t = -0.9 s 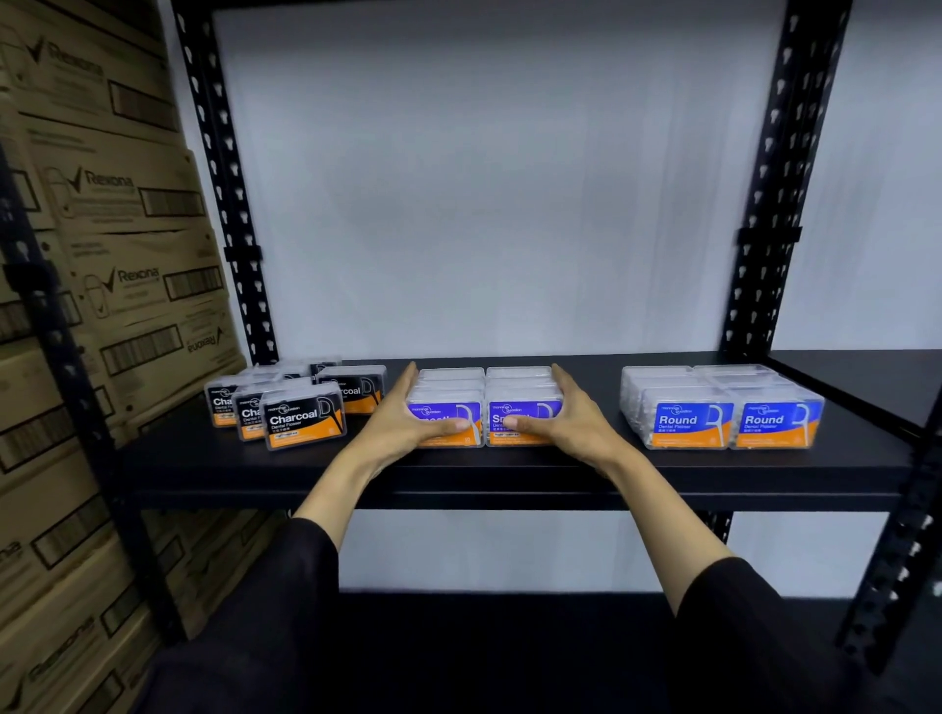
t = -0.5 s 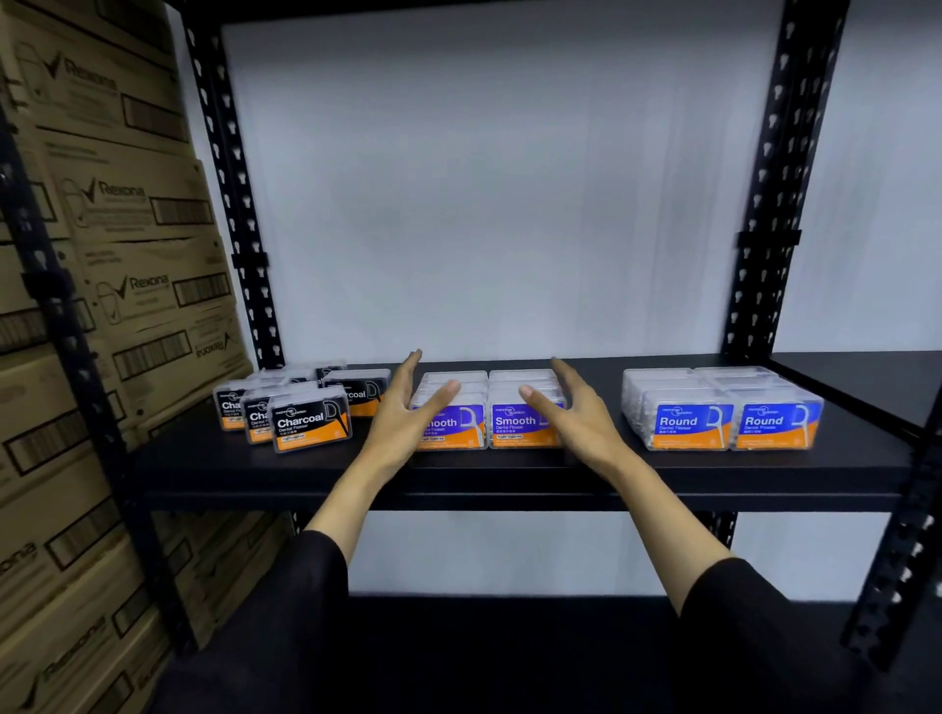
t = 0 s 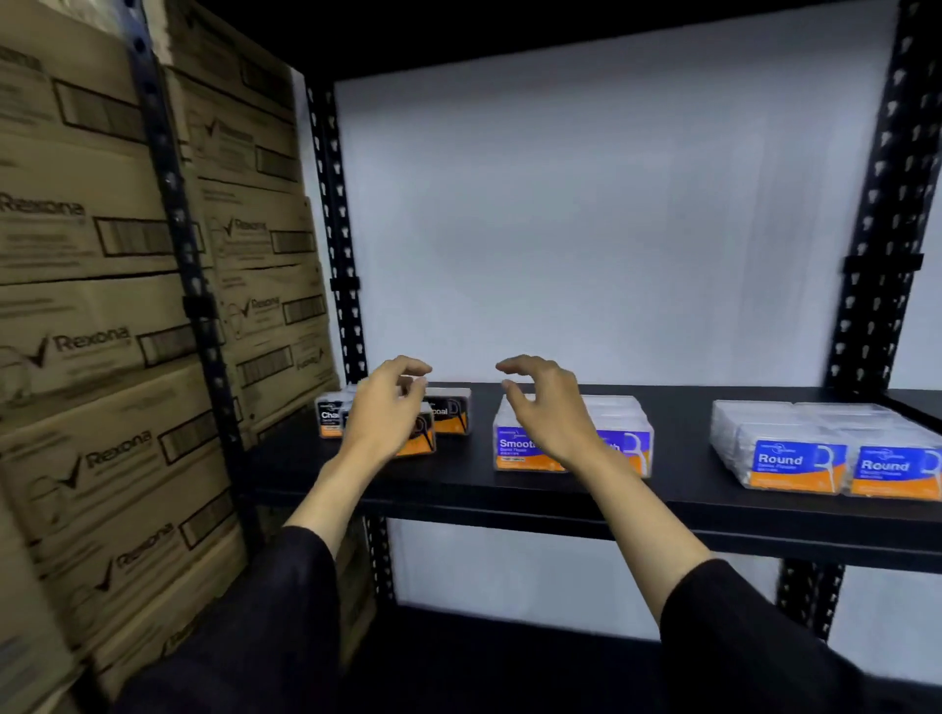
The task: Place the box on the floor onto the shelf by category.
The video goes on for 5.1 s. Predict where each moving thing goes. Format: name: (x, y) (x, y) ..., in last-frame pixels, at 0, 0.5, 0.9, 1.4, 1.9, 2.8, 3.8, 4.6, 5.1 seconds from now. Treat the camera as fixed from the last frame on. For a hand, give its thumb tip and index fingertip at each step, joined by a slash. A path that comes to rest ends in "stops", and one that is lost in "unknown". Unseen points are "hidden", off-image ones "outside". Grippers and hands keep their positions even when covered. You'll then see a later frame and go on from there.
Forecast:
black and orange Charcoal floss box: (414, 433) (387, 431) (388, 431) (391, 431) (395, 431) (411, 432) stops
black and orange Charcoal floss box: (354, 427) (354, 427) (350, 425) (332, 432) (333, 433) (347, 432) stops
black and orange Charcoal floss box: (446, 411) (446, 411) (446, 411) (446, 411) (446, 411) (446, 411) (436, 404) (422, 396) (414, 406)
black and orange Charcoal floss box: (333, 415) (333, 415) (333, 415) (333, 415) (333, 415) (333, 415) (355, 398) stops
left hand: (418, 377)/(432, 370) (334, 420)/(346, 402) (339, 420)/(347, 400) (315, 428)/(322, 410) (319, 431)/(326, 410) (332, 425)/(336, 400) (354, 405)/(369, 392) stops
right hand: (506, 380)/(495, 364) (390, 433)/(398, 399) (402, 433)/(396, 403) (403, 431)/(393, 403) (402, 431)/(396, 403) (403, 425)/(408, 404) (428, 398)/(414, 390) (419, 381)/(401, 375) (396, 423)/(393, 402)

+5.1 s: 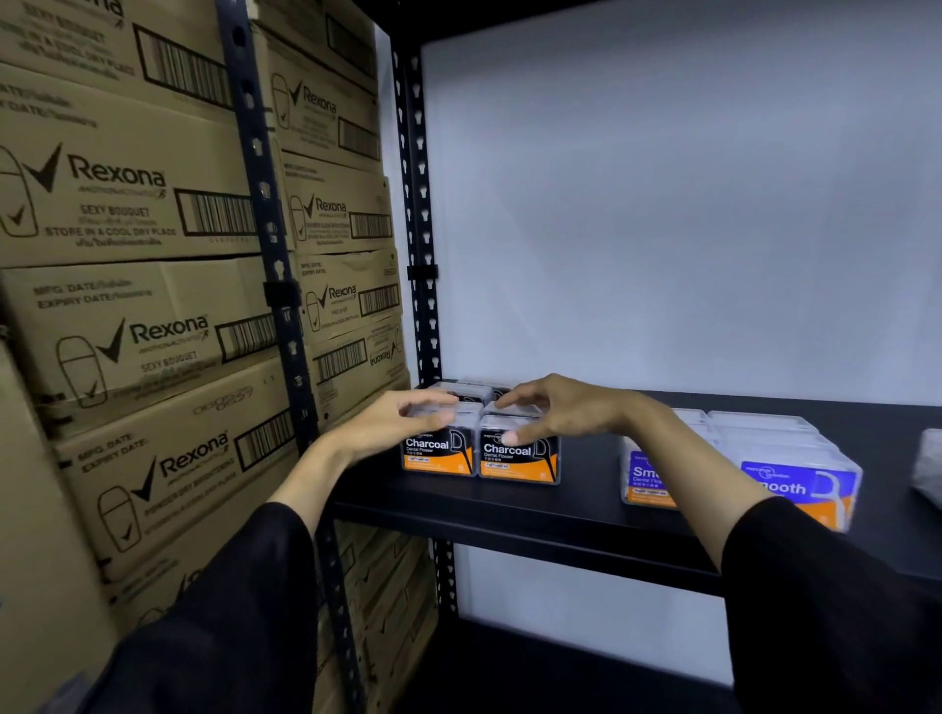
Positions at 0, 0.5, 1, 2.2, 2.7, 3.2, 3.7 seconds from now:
black and orange Charcoal floss box: (497, 394) (497, 394) (497, 394) (526, 395) (523, 400) stops
left hand: (455, 419)/(464, 399) (458, 442)/(463, 404) (452, 374)/(461, 367) (464, 402)/(474, 395) (449, 380)/(457, 371) (465, 458)/(433, 391) (460, 461)/(443, 403)
right hand: (502, 438)/(491, 410) (503, 448)/(490, 405) (505, 382)/(502, 369) (549, 392)/(527, 381) (533, 394)/(524, 399) (495, 463)/(551, 388) (497, 465)/(555, 396)

